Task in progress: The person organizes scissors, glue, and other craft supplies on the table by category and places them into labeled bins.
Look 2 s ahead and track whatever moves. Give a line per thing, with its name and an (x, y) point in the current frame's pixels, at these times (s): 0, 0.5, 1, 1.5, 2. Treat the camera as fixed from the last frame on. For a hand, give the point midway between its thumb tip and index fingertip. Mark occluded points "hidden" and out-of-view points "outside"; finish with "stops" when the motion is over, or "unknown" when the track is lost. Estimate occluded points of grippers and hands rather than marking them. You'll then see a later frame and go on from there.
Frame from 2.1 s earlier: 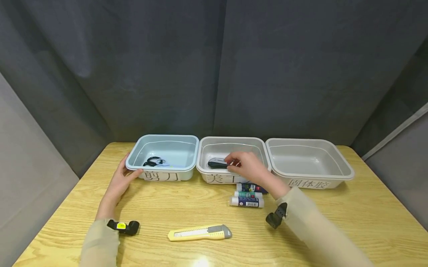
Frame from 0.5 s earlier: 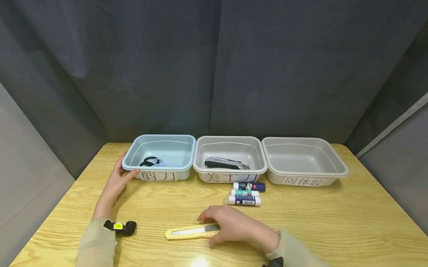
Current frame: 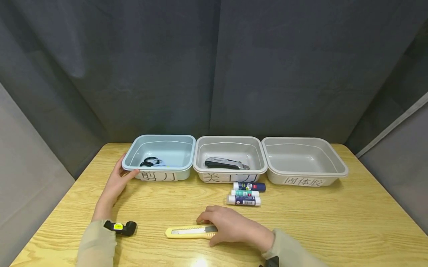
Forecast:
yellow utility knife: (197, 232) (197, 231) (203, 207) (213, 189) (220, 170)
right hand: (210, 231) (211, 227) (218, 206) (226, 189) (233, 171)

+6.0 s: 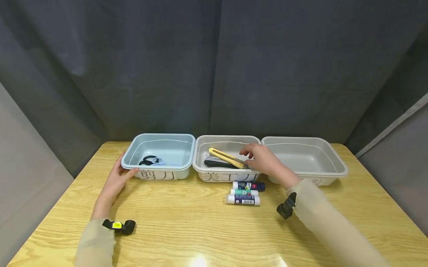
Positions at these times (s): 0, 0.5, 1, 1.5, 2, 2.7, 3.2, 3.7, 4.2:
navy glue stick with white ends: (243, 200) (243, 200) (243, 200) (242, 200) (242, 201) (249, 198) (266, 183) (286, 164) (295, 155)
right hand: (248, 157) (252, 168) (253, 183) (250, 199) (250, 201) (258, 195) (274, 181) (292, 163) (301, 155)

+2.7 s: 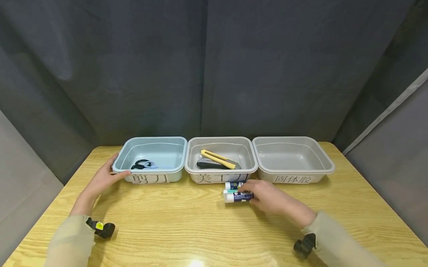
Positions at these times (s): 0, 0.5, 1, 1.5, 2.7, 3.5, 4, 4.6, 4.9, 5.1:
navy glue stick with white ends: (241, 197) (256, 182) (275, 163) (284, 154) (282, 160) stops
right hand: (250, 194) (264, 180) (281, 162) (290, 154) (289, 159) (288, 155) (286, 160) (273, 168) (263, 180) (257, 186)

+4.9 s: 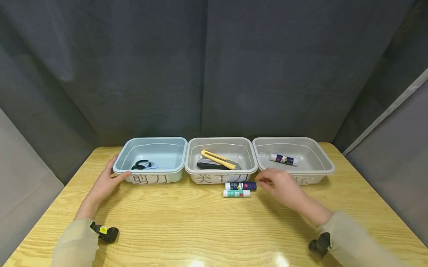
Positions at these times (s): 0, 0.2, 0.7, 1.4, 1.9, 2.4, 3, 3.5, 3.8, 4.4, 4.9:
green and white glue stick: (237, 194) (237, 194) (236, 194) (235, 200) (243, 195) (259, 180) (274, 166) (280, 160) stops
right hand: (263, 181) (257, 187) (245, 194) (244, 198) (251, 192) (268, 180) (282, 166) (287, 160) stops

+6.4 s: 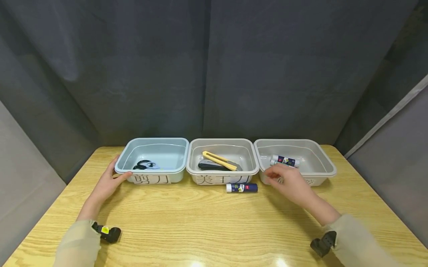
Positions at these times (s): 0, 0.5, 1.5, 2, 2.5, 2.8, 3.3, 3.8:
navy glue stick with navy cap: (242, 188) (242, 188) (241, 188) (242, 196) (245, 195) (252, 193) (275, 166) (280, 159)
right hand: (270, 176) (252, 187) (245, 189) (246, 192) (250, 192) (257, 191) (278, 167) (283, 159)

